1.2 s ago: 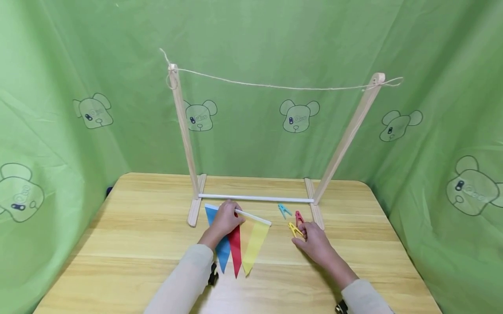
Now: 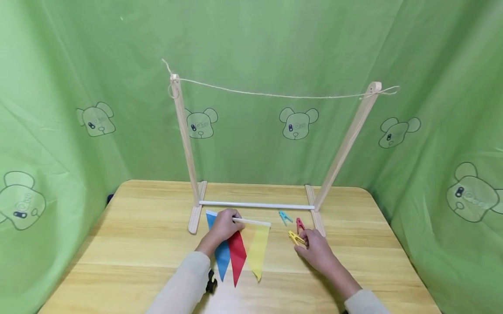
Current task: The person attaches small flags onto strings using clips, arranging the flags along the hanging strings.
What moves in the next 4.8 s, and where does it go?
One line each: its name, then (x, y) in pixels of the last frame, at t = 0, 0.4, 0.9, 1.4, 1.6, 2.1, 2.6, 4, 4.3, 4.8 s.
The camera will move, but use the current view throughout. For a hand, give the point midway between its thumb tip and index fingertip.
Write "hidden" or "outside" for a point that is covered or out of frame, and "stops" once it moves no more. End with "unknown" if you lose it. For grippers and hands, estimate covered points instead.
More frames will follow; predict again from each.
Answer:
yellow triangular flag: (255, 241) (256, 239) (255, 238) (253, 236) (254, 234) (253, 235) (252, 229) (255, 213) (257, 210) (261, 204)
yellow clothespin: (297, 238) (297, 238) (297, 236) (297, 230) (298, 228) (300, 223) (305, 219) (309, 201) (308, 198) (313, 190)
left hand: (255, 223) (255, 223) (254, 220) (253, 217) (255, 216) (257, 215) (257, 212) (261, 200) (263, 196) (265, 190)
right hand: (310, 241) (313, 241) (311, 237) (311, 232) (313, 230) (314, 226) (318, 221) (324, 202) (324, 199) (329, 193)

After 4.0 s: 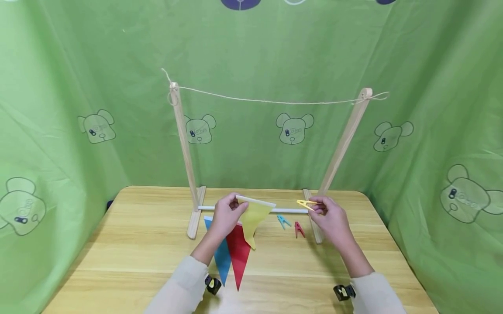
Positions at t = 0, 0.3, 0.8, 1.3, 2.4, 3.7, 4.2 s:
yellow triangular flag: (253, 216) (255, 213) (259, 207) (263, 196) (270, 178) (286, 168) (290, 162)
yellow clothespin: (307, 204) (306, 201) (310, 193) (317, 185) (324, 168) (337, 141) (341, 130)
left hand: (259, 203) (261, 200) (262, 194) (267, 183) (272, 164) (286, 152) (291, 145)
right hand: (321, 205) (321, 202) (325, 195) (333, 186) (340, 170) (354, 144) (358, 131)

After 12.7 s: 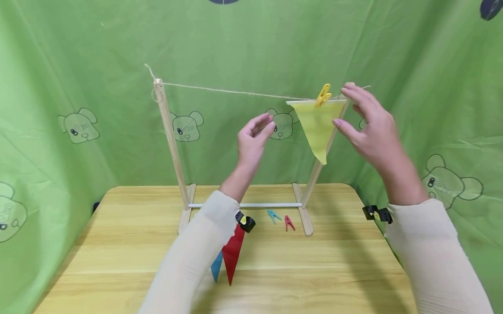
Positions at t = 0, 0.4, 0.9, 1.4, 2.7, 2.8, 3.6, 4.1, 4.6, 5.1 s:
left hand: (284, 119) (277, 131) (267, 150) (260, 165) (241, 200) (239, 202) (233, 212) (232, 213) stops
right hand: (349, 107) (349, 129) (336, 157) (325, 174) (304, 205) (303, 207) (300, 219) (298, 227) stops

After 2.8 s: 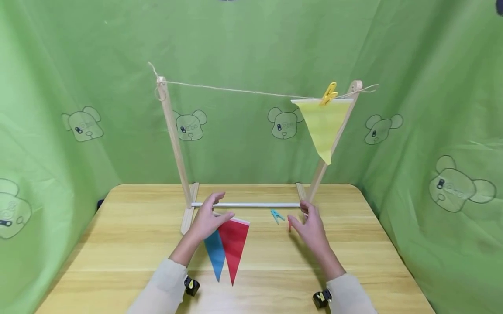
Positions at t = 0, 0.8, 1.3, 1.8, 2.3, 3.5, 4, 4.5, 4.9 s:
left hand: (242, 202) (236, 211) (235, 213) (234, 214) (234, 217) (233, 221) (233, 220) stops
right hand: (307, 207) (304, 220) (302, 228) (302, 228) (303, 229) (303, 227) stops

